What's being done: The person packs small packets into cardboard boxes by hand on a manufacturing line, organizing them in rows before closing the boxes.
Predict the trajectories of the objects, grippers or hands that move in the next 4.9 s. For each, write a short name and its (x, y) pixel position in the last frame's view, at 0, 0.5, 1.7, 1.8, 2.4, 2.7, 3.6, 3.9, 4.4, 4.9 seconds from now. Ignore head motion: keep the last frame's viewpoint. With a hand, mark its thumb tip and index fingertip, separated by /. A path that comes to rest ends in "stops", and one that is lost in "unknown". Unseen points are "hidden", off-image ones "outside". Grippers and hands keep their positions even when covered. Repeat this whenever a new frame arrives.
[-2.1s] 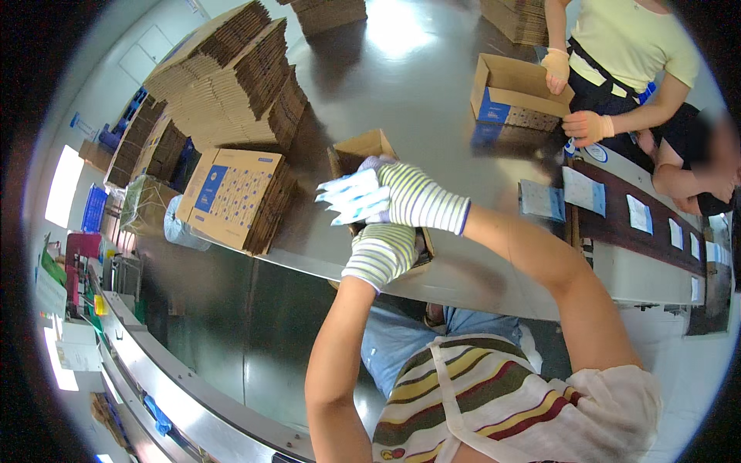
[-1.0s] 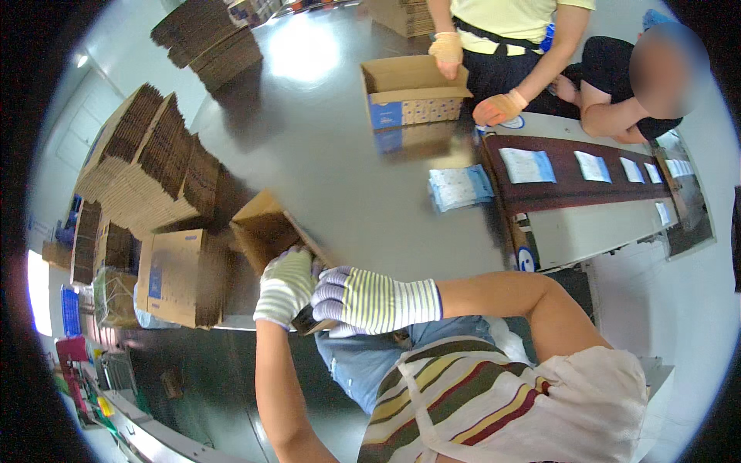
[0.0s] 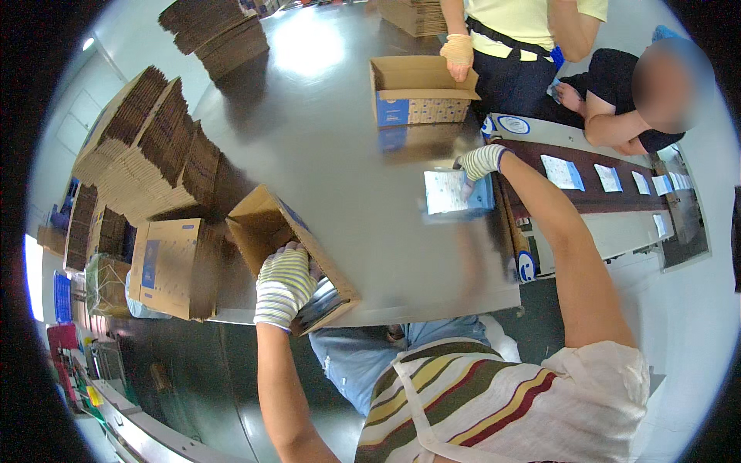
brown cardboard box with blue label: (291, 260) (285, 264) (295, 257) (284, 267) (302, 112) (293, 28) (293, 28) hidden hidden hidden
brown cardboard box with blue label: (166, 266) (166, 266) (166, 266) (166, 266) (166, 266) (166, 266) (162, 275) (151, 284) (225, 281) (298, 278)
bunch of white and blue packets: (317, 292) (320, 292) (326, 275) (319, 282) hidden hidden hidden hidden hidden hidden
bunch of white and blue packets: (457, 192) (434, 272) (266, 233) (252, 250) (305, 97) hidden hidden hidden hidden hidden
left hand: (315, 266)/(303, 252) (316, 263)/(303, 254) (334, 258)/(318, 251) (330, 269)/(321, 257) (268, 297)/(262, 274) (215, 293)/(191, 271) (197, 318)/(188, 307) (186, 341)/(176, 331) (214, 386)/(210, 372) (247, 337)/(227, 325)
right hand: (467, 197)/(453, 169) (448, 278)/(435, 245) (286, 230)/(266, 168) (291, 273)/(278, 236) (295, 161)/(298, 135) (332, 241)/(327, 209) (341, 262)/(339, 237) (339, 261)/(337, 237) (363, 167)/(350, 152) (371, 191)/(378, 177)

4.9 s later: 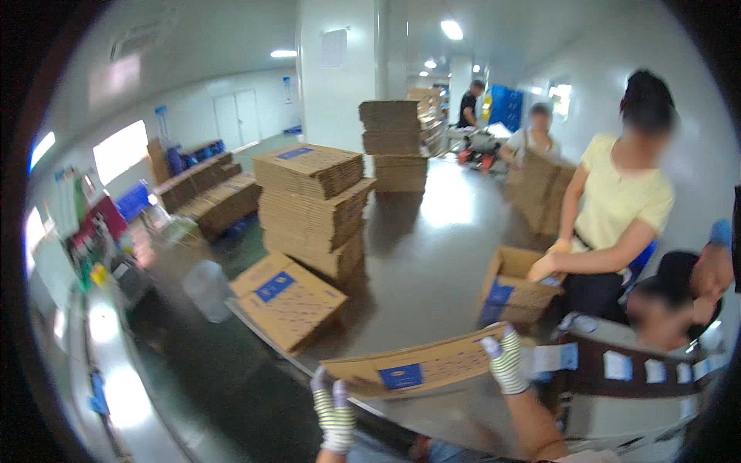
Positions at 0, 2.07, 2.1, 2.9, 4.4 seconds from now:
brown cardboard box with blue label: (417, 366) (416, 355) (416, 356) (434, 352) (419, 347)
left hand: (340, 383)/(327, 366) (407, 351)/(391, 356) (406, 349)/(390, 354) (423, 395)/(413, 376) (431, 403)/(419, 392)
right hand: (484, 339)/(489, 333) (427, 354)/(428, 348) (427, 354)/(428, 348) (426, 360)/(444, 326) (421, 342)/(419, 322)

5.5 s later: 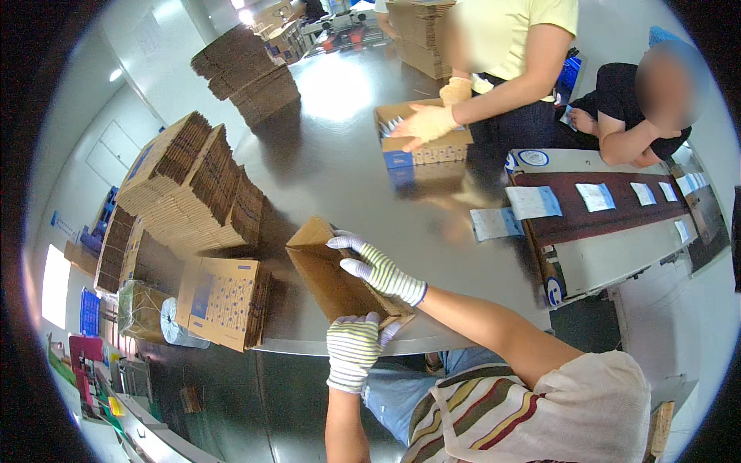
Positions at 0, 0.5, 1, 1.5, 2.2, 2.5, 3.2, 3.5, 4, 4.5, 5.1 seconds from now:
brown cardboard box with blue label: (345, 284) (347, 283) (353, 280) (355, 278) (356, 275) (355, 276) (353, 269) (358, 274) (344, 279) (351, 269) (352, 266)
bunch of white and blue packets: (497, 223) (497, 223) (497, 223) (497, 223) (492, 225) (458, 284) (356, 294) (371, 301) (366, 327) (391, 307) hidden
left hand: (398, 325)/(375, 328) (391, 326)/(371, 315) (394, 323)/(373, 330) (395, 322)/(375, 327) (399, 319)/(380, 323) (399, 321)/(379, 326) (407, 328)/(393, 316) (354, 262)/(350, 256) (380, 312)/(371, 306) (389, 298)/(377, 289) (391, 293)/(381, 286)
right hand: (344, 264)/(333, 245) (339, 266)/(329, 247) (346, 262)/(336, 244) (360, 256)/(350, 237) (494, 220)/(491, 210) (461, 285)/(443, 257) (376, 299)/(360, 266) (395, 305)/(368, 266) (394, 327)/(376, 300) (514, 203)/(505, 190) (512, 217)/(500, 203)

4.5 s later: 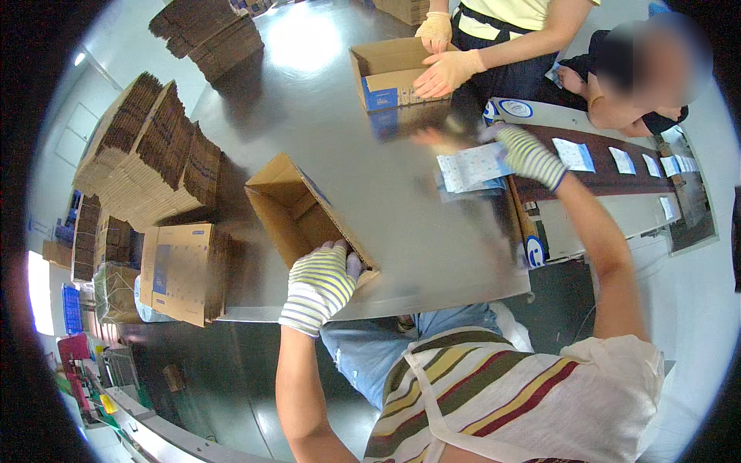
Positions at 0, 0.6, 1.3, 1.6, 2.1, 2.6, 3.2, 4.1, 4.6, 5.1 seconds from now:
brown cardboard box with blue label: (309, 226) (299, 227) (284, 236) (274, 241) (288, 247) (286, 247) (305, 242) (303, 240) (321, 246) (326, 243)
bunch of white and blue packets: (353, 269) hidden hidden hidden (349, 266) (329, 289) (346, 284) (344, 283) stops
bunch of white and blue packets: (471, 176) (476, 174) (343, 169) (287, 217) (329, 234) (322, 269) (339, 268) (339, 269) (333, 270) (332, 268)
bunch of white and blue packets: hidden hidden (472, 175) (472, 175) (472, 175) (472, 175) (472, 175) (431, 258) stops
left hand: (352, 257)/(339, 247) (354, 252)/(343, 244) (352, 261)/(340, 260) (366, 248)/(354, 251) (325, 175)/(322, 175) (327, 242)/(319, 239) (337, 247)/(322, 234) (335, 254)/(319, 239) (329, 252)/(315, 236) (326, 255)/(315, 238)
right hand: (495, 154)/(486, 139) (491, 169)/(478, 154) (346, 189)/(326, 171) (297, 210)/(300, 186) (342, 247)/(337, 183) (352, 288)/(344, 269) (552, 146)/(540, 131) (426, 262)/(418, 250) (439, 264)/(423, 238) (437, 265)/(426, 242)

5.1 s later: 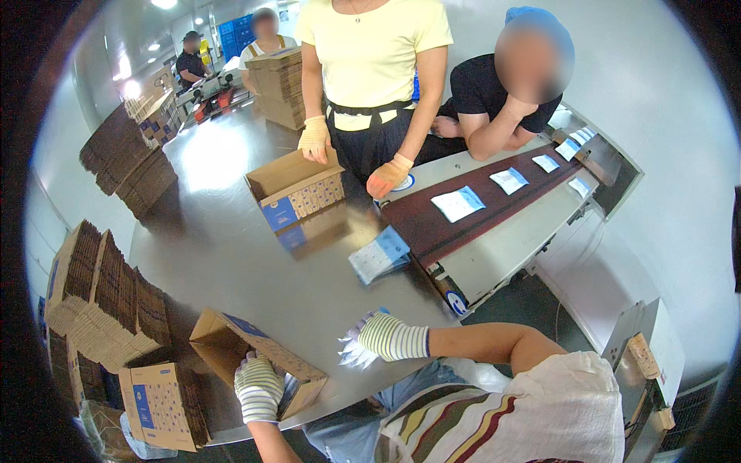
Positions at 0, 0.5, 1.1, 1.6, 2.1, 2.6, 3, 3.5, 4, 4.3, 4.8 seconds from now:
brown cardboard box with blue label: (257, 363) (258, 363) (231, 376) (221, 395) (196, 391) (175, 257) (140, 184) stops
brown cardboard box with blue label: (156, 405) (156, 405) (156, 405) (156, 405) (156, 405) (156, 405) (153, 410) (154, 433) (238, 406) (252, 386) (250, 381)
bunch of white and blue packets: (285, 380) (285, 381) (292, 376) (296, 367) hidden hidden hidden hidden hidden hidden hidden
bunch of white and blue packets: (362, 343) (363, 343) (311, 315) (215, 341) (252, 336) (199, 224) hidden hidden hidden hidden hidden
left hand: (276, 371)/(262, 358) (276, 371)/(260, 358) (283, 367)/(266, 358) (288, 353)/(273, 348) (292, 357)/(287, 353) (253, 403)/(241, 388) (190, 389)/(165, 365) (178, 430)/(162, 413) (199, 436)/(182, 427) (245, 415)/(215, 402) (238, 395)/(225, 406)
right hand: (375, 349)/(357, 333) (374, 348)/(356, 331) (320, 325)/(301, 301) (238, 340)/(214, 309) (329, 418)/(306, 405) (211, 274)/(200, 252) (295, 350)/(280, 325) (303, 356)/(289, 335) (291, 327)/(288, 331) (270, 314)/(261, 290) (287, 356)/(289, 347)

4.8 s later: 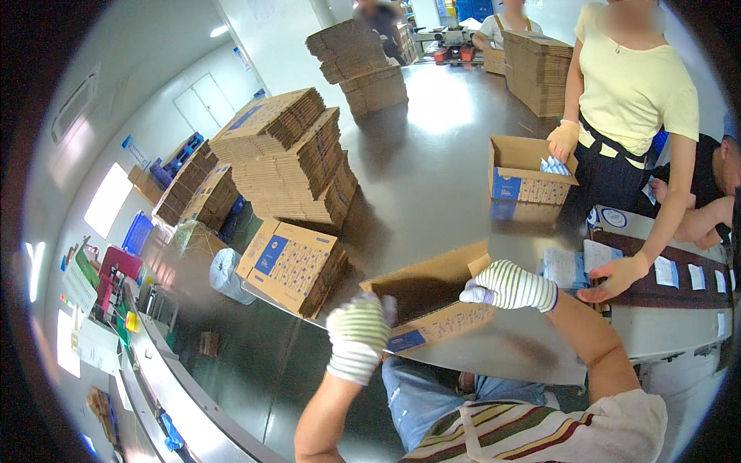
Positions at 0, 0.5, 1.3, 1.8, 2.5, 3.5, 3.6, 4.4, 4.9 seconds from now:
brown cardboard box with blue label: (426, 300) (427, 295) (433, 281) (459, 288) (456, 297) (433, 285) (432, 285) (449, 283) (436, 284)
left hand: (394, 304)/(370, 305) (423, 283)/(407, 291) (423, 312)/(397, 280) (440, 337)/(440, 325) (387, 347)/(373, 313) (429, 340)/(425, 345) (430, 341)/(424, 345) (440, 335)/(431, 346) (424, 339)/(416, 343)
right hand: (466, 300)/(467, 294) (456, 287)/(451, 278) (499, 299)/(517, 258) (434, 311)/(438, 278) (420, 346)/(423, 321) (435, 290)/(432, 267) stops

